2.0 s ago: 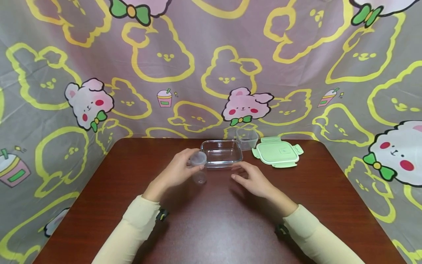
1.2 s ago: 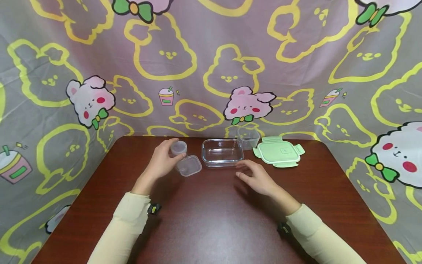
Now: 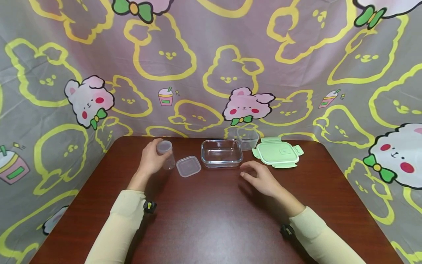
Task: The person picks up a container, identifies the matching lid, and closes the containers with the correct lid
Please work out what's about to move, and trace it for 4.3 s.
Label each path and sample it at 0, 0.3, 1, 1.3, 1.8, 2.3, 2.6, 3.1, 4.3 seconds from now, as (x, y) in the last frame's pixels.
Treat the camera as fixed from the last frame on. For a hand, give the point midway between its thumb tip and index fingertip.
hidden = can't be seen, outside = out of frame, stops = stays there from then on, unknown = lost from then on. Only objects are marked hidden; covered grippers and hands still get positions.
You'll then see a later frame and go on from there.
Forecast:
left hand: (165, 146) (164, 145) (164, 144) (169, 143) (188, 150) (196, 151) (198, 151) stops
right hand: (241, 171) (242, 170) (248, 169) (248, 167) (248, 164) (246, 162) (245, 160) (243, 158) (242, 153)

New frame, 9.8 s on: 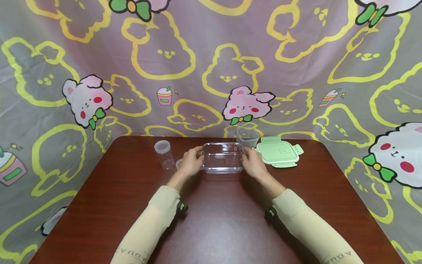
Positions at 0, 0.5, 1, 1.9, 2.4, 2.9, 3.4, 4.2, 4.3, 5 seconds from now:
rectangular glass container: (222, 158) (224, 162) (224, 167) (225, 172) stops
left hand: (203, 151) (204, 156) (204, 160) (204, 164) stops
right hand: (242, 152) (244, 160) (244, 164) (244, 167) (244, 170) (244, 170) (243, 170) (245, 166) (245, 166) (246, 170)

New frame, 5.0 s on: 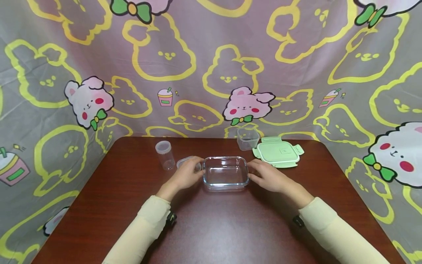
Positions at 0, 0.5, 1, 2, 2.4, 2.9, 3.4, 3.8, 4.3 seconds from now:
right hand: (246, 170) (252, 171) (264, 166) (277, 162) (280, 161) (282, 160) (286, 158) (287, 156) (289, 154)

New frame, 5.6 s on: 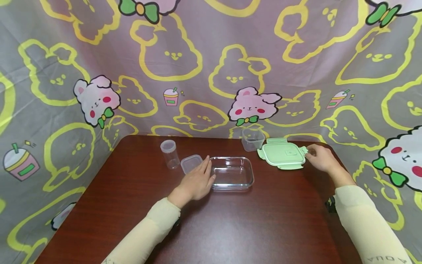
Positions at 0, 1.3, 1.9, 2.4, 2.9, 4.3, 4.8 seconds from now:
right hand: (307, 151) (313, 152) (311, 155) (310, 159) stops

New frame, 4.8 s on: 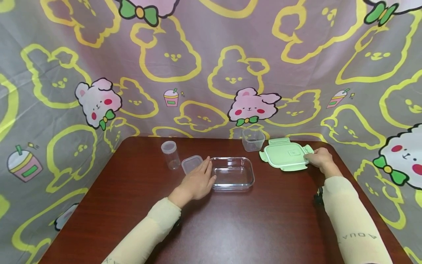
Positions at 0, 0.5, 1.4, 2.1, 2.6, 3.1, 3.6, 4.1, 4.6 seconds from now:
right hand: (310, 159) (308, 159) (307, 159) (309, 159) (309, 157) (311, 157) (312, 153) (313, 151) (313, 148)

